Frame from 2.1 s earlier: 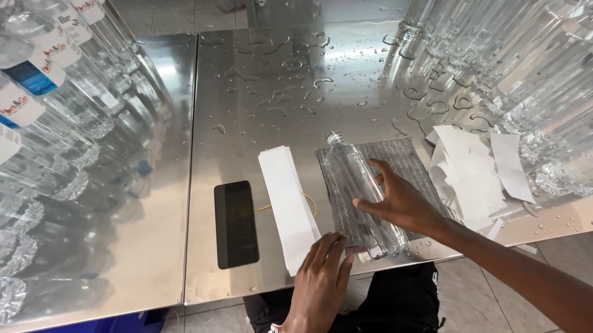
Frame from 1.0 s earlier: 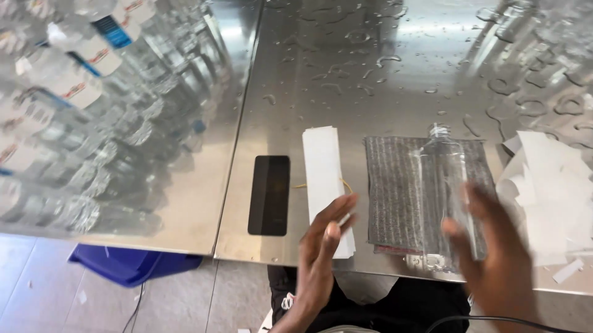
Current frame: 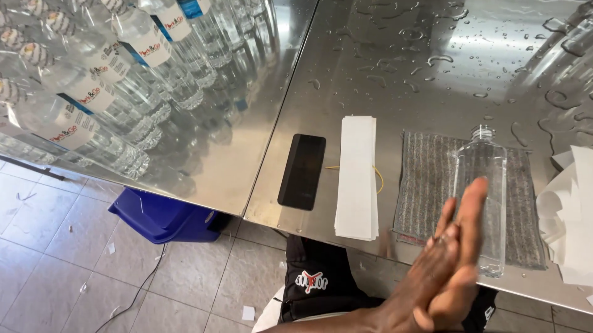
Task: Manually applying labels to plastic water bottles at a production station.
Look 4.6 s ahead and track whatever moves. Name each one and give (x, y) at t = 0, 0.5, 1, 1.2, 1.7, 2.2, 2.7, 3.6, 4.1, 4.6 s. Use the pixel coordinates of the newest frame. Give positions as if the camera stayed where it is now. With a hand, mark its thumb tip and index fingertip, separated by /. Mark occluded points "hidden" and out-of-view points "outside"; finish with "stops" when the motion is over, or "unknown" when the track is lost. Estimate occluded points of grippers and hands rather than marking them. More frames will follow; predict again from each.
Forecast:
white and blue adhesive label: (357, 178) (357, 178) (360, 181) (363, 182) (370, 215) (415, 250) (431, 290) (505, 322) outside outside
white backing paper piece: hidden hidden hidden hidden hidden hidden hidden (502, 218) outside hidden
left hand: (419, 313)/(454, 240) (358, 236)/(350, 191) (326, 240)/(332, 233) (324, 238)/(327, 241) (370, 212)/(355, 185) (434, 276)/(421, 239) (448, 282)/(466, 263) (499, 190)/(504, 204) outside outside
right hand: (486, 264)/(464, 193) (366, 241)/(357, 218) (363, 252)/(357, 237) (368, 253)/(362, 245) (400, 325)/(409, 291) (427, 281)/(428, 270) (436, 286)/(440, 295) outside/(524, 313) outside outside

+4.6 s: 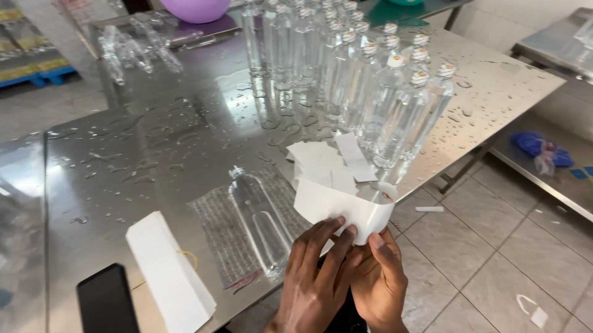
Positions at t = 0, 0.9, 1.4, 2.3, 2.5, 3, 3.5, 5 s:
white and blue adhesive label: (345, 207) (304, 222) (323, 224) (358, 220) (352, 218) (384, 208) (384, 207) (401, 206)
white backing paper piece: hidden (268, 219) (282, 209) (307, 230) (289, 217) (312, 209) hidden hidden
white backing paper piece: hidden hidden hidden hidden hidden hidden (343, 243) (331, 199)
left hand: (359, 254)/(352, 229) (237, 232)/(257, 219) (276, 232)/(292, 225) (304, 237)/(321, 228) (288, 227)/(306, 220) (316, 233)/(293, 210) (333, 242)/(350, 230) (315, 206)/(319, 192)
right hand: (376, 238)/(362, 214) (360, 230)/(341, 205) (366, 230)/(350, 212) (405, 218)/(390, 201) (409, 211)/(393, 199) (426, 209)/(410, 193) (424, 211)/(412, 196) (456, 214)/(443, 203)

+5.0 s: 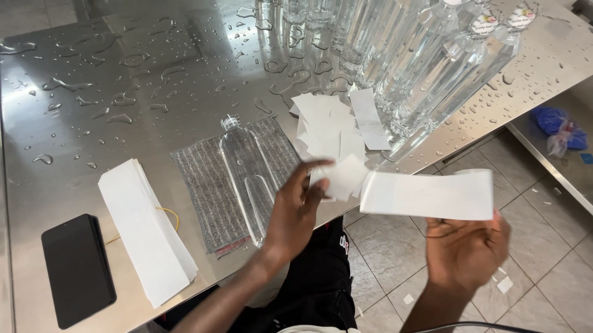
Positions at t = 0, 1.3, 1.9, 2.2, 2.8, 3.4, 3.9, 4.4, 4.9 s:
clear plastic water bottle: (250, 180) (250, 180) (250, 180) (250, 180) (250, 180) (250, 180) (262, 188) (250, 173) (246, 171)
white and blue adhesive label: (427, 195) (293, 206) (280, 198) (260, 155) (259, 148) (258, 148) (258, 149) (261, 164) (251, 183)
left hand: (323, 182)/(330, 165) (267, 228)/(254, 189) (223, 208)/(229, 202) (213, 166)/(213, 167) (215, 159)/(217, 165) (215, 158)/(216, 164) (224, 159)/(221, 164) (209, 165)/(202, 170) (215, 182)/(207, 176)
right hand: (495, 215)/(484, 201) (282, 261)/(288, 202) (295, 191)/(305, 187) (269, 145)/(283, 136) (267, 137)/(287, 127) (266, 138)/(282, 134) (262, 143)/(279, 163) (281, 144)/(288, 119) (278, 160)/(280, 134)

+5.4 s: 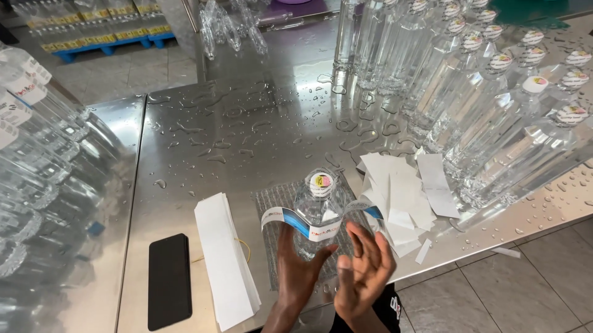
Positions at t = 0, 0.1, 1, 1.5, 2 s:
clear plastic water bottle: (319, 215) (319, 218) (325, 219) (336, 216) (344, 230)
left hand: (334, 246)/(297, 214) (333, 244)/(303, 213) (330, 250)/(301, 208) (323, 253)/(292, 216) (352, 272)/(297, 236)
right hand: (344, 257)/(374, 232) (332, 253)/(363, 223) (316, 247)/(333, 164) (334, 245)/(338, 193) (324, 246)/(326, 226)

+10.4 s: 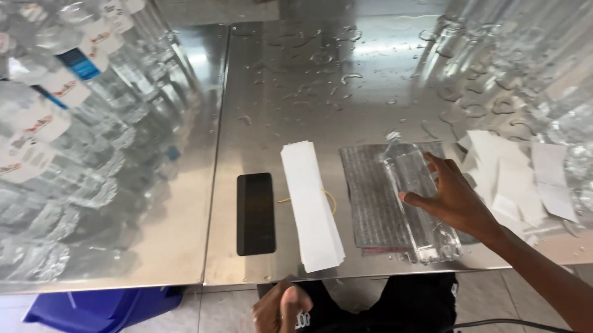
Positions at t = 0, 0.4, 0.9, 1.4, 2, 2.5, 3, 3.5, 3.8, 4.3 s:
white and blue adhesive label: (312, 205) (312, 205) (312, 205) (312, 205) (310, 211) (395, 295) (400, 293) (440, 307) (495, 292) outside
left hand: (292, 285)/(309, 312) (340, 291)/(326, 249) outside/(450, 294) (348, 274)/(337, 227) (315, 284)/(320, 273) outside/(410, 328) outside/(422, 296) (441, 286)/(441, 284) (488, 192)/(483, 207) outside
right hand: (404, 199)/(425, 154) (410, 226)/(422, 179) (522, 306)/(486, 227) (393, 327)/(341, 299) (375, 295)/(359, 284) (418, 304)/(409, 274) (407, 310)/(414, 303) (450, 311)/(449, 298) (524, 299)/(518, 281) outside

